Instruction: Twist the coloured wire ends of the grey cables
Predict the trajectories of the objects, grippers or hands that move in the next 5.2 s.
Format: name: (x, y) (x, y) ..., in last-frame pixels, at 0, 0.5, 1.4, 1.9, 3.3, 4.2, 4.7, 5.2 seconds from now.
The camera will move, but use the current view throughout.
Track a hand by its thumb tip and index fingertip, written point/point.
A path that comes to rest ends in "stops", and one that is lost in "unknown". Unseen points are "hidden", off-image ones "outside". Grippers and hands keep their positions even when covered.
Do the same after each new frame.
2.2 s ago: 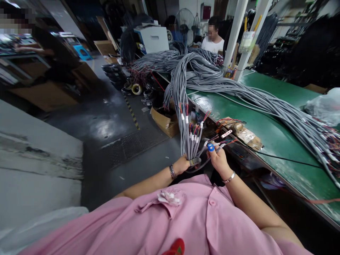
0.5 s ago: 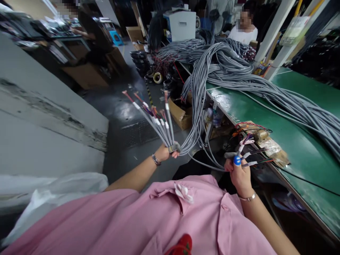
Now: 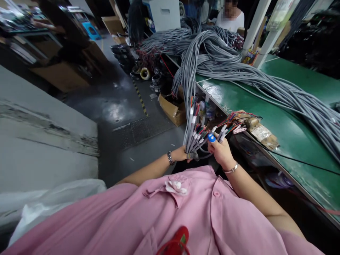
bunch of grey cables with coloured wire ends: (191, 142) (190, 138) (204, 149) (205, 149) (220, 137) (207, 135) (213, 130) (216, 134)
left hand: (196, 157)/(193, 161) (197, 150)/(194, 154) (193, 145)/(198, 148) unknown

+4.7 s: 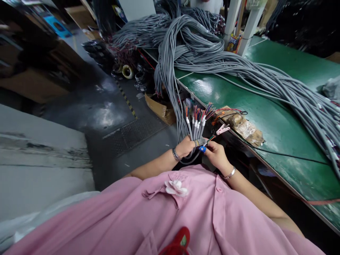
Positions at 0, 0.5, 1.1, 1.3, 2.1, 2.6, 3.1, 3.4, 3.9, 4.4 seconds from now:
bunch of grey cables with coloured wire ends: (195, 132) (199, 137) (201, 138) (203, 137) (198, 133) (195, 132) (199, 134) (198, 134) (195, 134) (194, 132)
left hand: (205, 141)/(205, 142) (208, 145)/(206, 148) (212, 148)/(208, 148) (212, 147)/(209, 147) (209, 141)/(207, 143) (206, 140)/(204, 144) (209, 144)/(207, 146) (209, 144)/(206, 147) (207, 142)/(206, 145) (206, 140)/(206, 144)
right hand: (201, 149)/(202, 150) (211, 143)/(211, 144) (209, 142)/(212, 143) (212, 142)/(213, 142) (212, 140)/(214, 141) (211, 143)/(210, 143) (211, 140)/(211, 141) stops

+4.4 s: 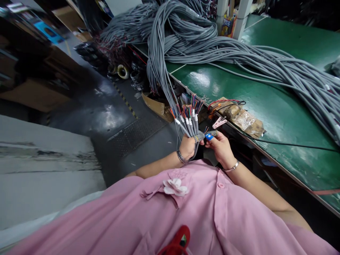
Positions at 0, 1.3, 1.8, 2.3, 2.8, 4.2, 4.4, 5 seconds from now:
bunch of grey cables with coloured wire ends: (190, 128) (198, 122) (193, 125) (195, 122) (195, 123) (193, 125) stops
right hand: (208, 135)/(209, 136) (227, 118)/(219, 123) (227, 120)/(219, 123) (226, 119)/(220, 123) stops

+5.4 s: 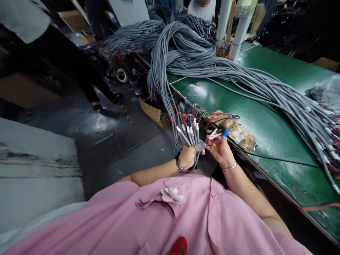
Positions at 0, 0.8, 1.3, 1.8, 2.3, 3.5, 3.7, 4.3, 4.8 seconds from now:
bunch of grey cables with coloured wire ends: (190, 137) (194, 145) (194, 141) (192, 141) (194, 135) (190, 136) (191, 135) stops
left hand: (204, 145)/(203, 148) (207, 154)/(204, 156) (205, 150)/(203, 155) (204, 149)/(202, 152) (207, 145)/(205, 150) (204, 146)/(203, 149) (204, 144)/(203, 146) stops
right hand: (225, 131)/(213, 136) (205, 150)/(205, 151) (208, 147)/(206, 147) (207, 148)/(208, 148) (223, 132)/(213, 137) (219, 133)/(212, 137) (219, 133)/(212, 137) (219, 133)/(214, 136) (219, 131)/(215, 136)

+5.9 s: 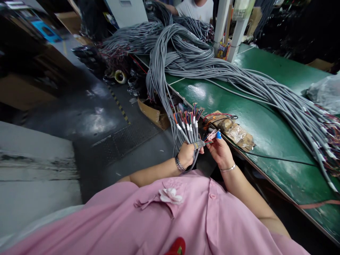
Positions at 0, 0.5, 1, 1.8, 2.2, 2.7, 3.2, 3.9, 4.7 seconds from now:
bunch of grey cables with coloured wire ends: (189, 135) (188, 137) (191, 135) (192, 135) (191, 141) (192, 141) (190, 142) (184, 136) (193, 136)
right hand: (218, 134)/(213, 136) (222, 132)/(214, 135) (220, 132)/(213, 134) (224, 131)/(214, 135) (209, 146)/(207, 146) (207, 150)/(206, 147) (203, 145)/(203, 148) (205, 148)/(204, 146) (217, 133)/(213, 137)

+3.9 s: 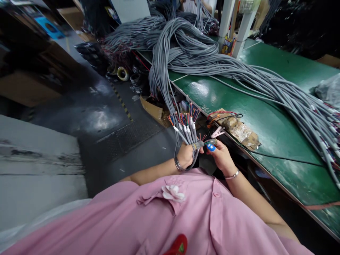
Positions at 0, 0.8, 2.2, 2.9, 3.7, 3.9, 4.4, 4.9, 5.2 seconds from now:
bunch of grey cables with coloured wire ends: (188, 135) (197, 134) (195, 133) (191, 134) (191, 135) (190, 138) (198, 141) (194, 139) (190, 139)
left hand: (202, 143)/(201, 145) (210, 144)/(208, 145) (209, 143)/(207, 144) (206, 142)/(205, 145) (206, 144)/(204, 147) (206, 145)/(203, 147) (209, 151)/(207, 153) (207, 147)/(206, 150) (204, 145)/(203, 150)
right hand: (209, 146)/(208, 145) (222, 132)/(217, 135) (223, 130)/(218, 134) (223, 132)/(218, 135) (228, 133)/(215, 137) (214, 143)/(211, 144) (210, 148)/(209, 147) (208, 144)/(208, 145) (208, 145)/(209, 146)

